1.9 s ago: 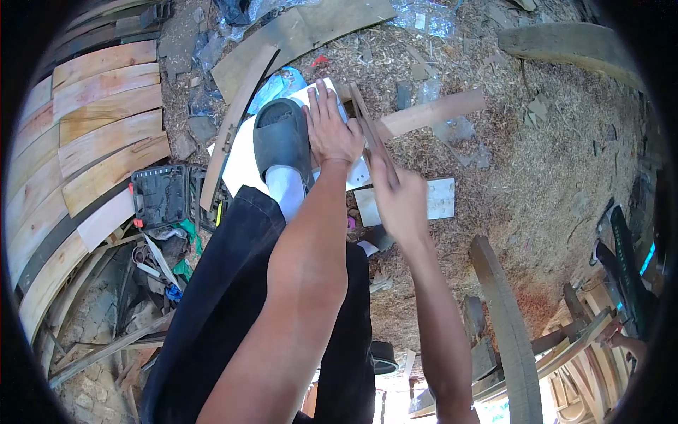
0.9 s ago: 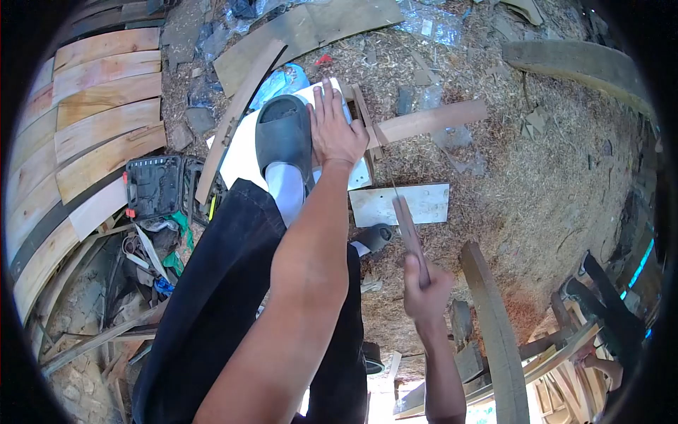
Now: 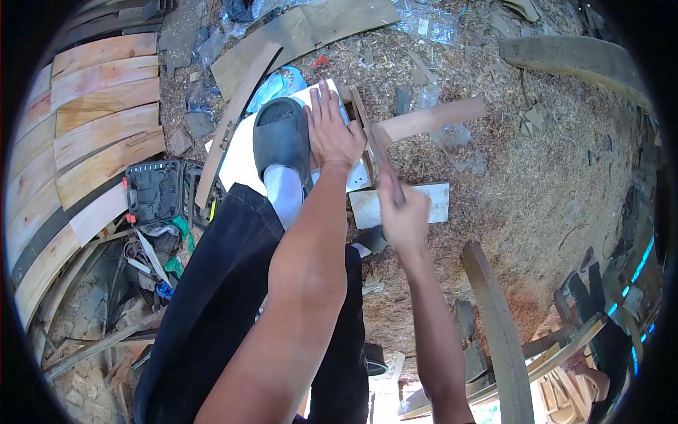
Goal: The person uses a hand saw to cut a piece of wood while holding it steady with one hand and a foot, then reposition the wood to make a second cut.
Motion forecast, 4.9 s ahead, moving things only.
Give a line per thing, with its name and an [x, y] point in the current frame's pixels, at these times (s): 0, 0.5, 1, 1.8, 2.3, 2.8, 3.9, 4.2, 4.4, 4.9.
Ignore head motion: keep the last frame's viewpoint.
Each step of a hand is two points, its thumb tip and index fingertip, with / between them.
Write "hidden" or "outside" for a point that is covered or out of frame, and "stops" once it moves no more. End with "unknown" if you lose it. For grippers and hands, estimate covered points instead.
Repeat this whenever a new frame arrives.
wooden-handled hand saw: [381, 157] [405, 230] [375, 137] [385, 170] [371, 126] [398, 201] [378, 143] [408, 236] [383, 167] [404, 227]
right hand: [382, 178]/[384, 182] [407, 271]/[403, 272] [373, 159]/[376, 175] [387, 199]/[387, 205] [371, 142]/[380, 168] [402, 235]/[403, 261] [378, 160]/[381, 182] [409, 276]/[405, 275] [385, 196]/[386, 212] [409, 264]/[406, 286]

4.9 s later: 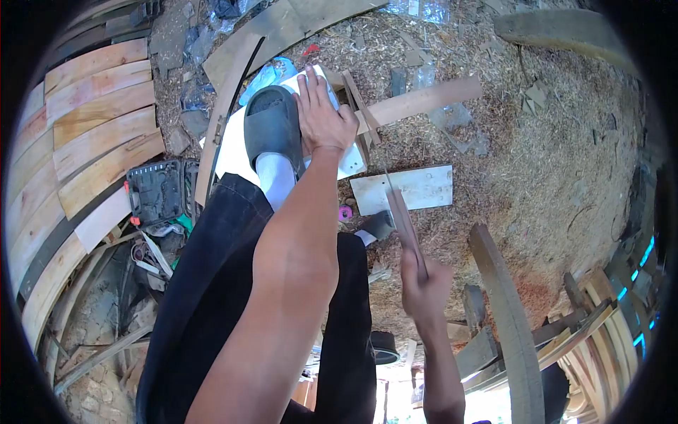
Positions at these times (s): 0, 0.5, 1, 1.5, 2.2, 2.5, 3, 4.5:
wooden-handled hand saw: [399, 210] [359, 108] [370, 138] [399, 220] [396, 219] [365, 119] [400, 229] [400, 222]
right hand: [405, 250]/[404, 273] [360, 116]/[368, 131] [371, 168]/[372, 181] [402, 255]/[399, 280] [398, 257]/[400, 282] [366, 143]/[373, 166] [396, 274]/[397, 282] [399, 266]/[398, 269]

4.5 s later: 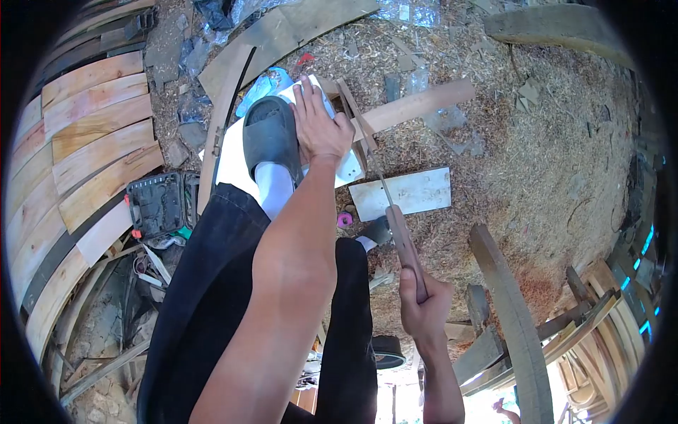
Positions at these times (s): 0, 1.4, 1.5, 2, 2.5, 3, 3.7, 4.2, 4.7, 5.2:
wooden-handled hand saw: [399, 227] [381, 185] [394, 220] [360, 126] [375, 159] [401, 220] [401, 226] [361, 128] [364, 133] [399, 217]
right hand: [400, 269]/[400, 272] [387, 222]/[388, 234] [399, 259]/[398, 283] [361, 144]/[366, 163] [377, 188]/[380, 201] [403, 263]/[406, 268] [404, 256]/[402, 270] [360, 145]/[367, 164] [365, 152]/[371, 170] [402, 258]/[404, 254]

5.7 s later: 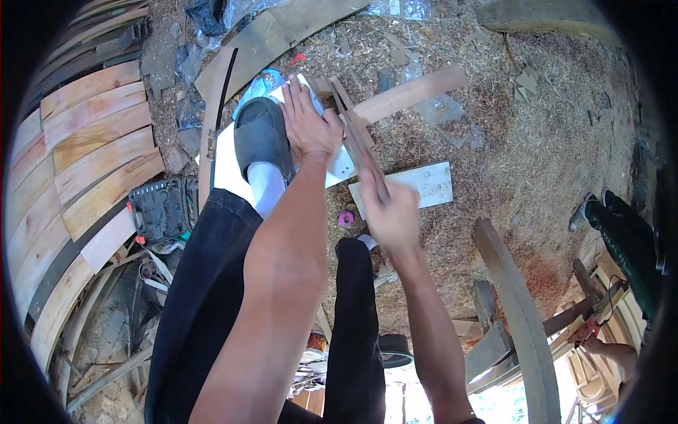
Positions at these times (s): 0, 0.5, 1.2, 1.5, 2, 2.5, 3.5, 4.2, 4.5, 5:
wooden-handled hand saw: [360, 148] [338, 107] [348, 121] [370, 167] [335, 101] [374, 182] [342, 113] [331, 96] [385, 216] [344, 116]
right hand: [362, 175]/[367, 187] [337, 122]/[349, 141] [348, 137]/[359, 157] [375, 203]/[379, 212] [333, 114]/[345, 131] [377, 218]/[379, 233] [343, 131]/[349, 148] [337, 108]/[352, 134] [392, 260]/[396, 291] [344, 129]/[356, 153]

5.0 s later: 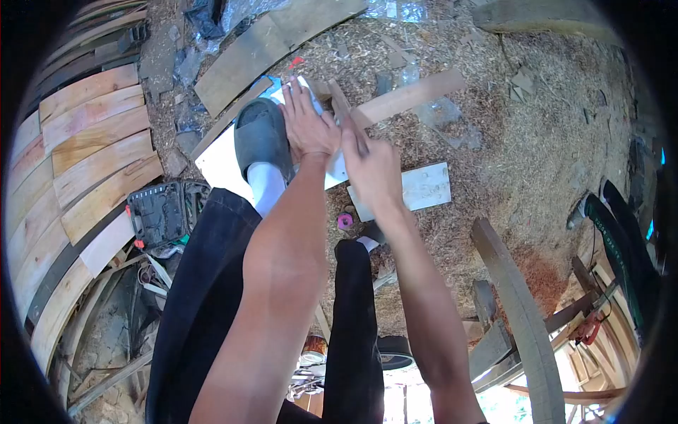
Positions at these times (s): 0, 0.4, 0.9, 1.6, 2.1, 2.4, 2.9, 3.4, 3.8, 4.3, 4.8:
wooden-handled hand saw: [345, 117] [385, 200] [370, 175] [369, 169] [344, 112] [385, 208] [345, 115] [367, 160] [359, 144] [362, 149] [389, 217]
right hand: [345, 130]/[357, 153] [392, 240]/[399, 266] [373, 215]/[376, 227] [374, 212]/[377, 224] [347, 128]/[354, 147] [392, 251]/[389, 272] [347, 132]/[352, 153] [370, 192]/[374, 204] [363, 171]/[367, 192] [364, 181]/[367, 188] [390, 257]/[392, 267]

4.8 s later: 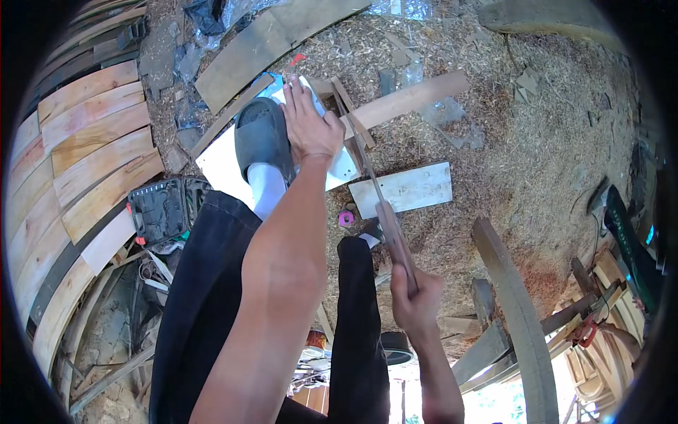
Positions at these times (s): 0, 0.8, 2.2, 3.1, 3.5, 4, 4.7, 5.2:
wooden-handled hand saw: [390, 224] [398, 232] [382, 200] [388, 221] [354, 129] [359, 145] [357, 148] [385, 209]
right hand: [390, 263]/[392, 273] [400, 273]/[401, 271] [385, 244]/[387, 251] [393, 263]/[400, 293] [356, 152]/[363, 175] [362, 172]/[371, 197] [365, 179]/[376, 215] [388, 252]/[394, 281]

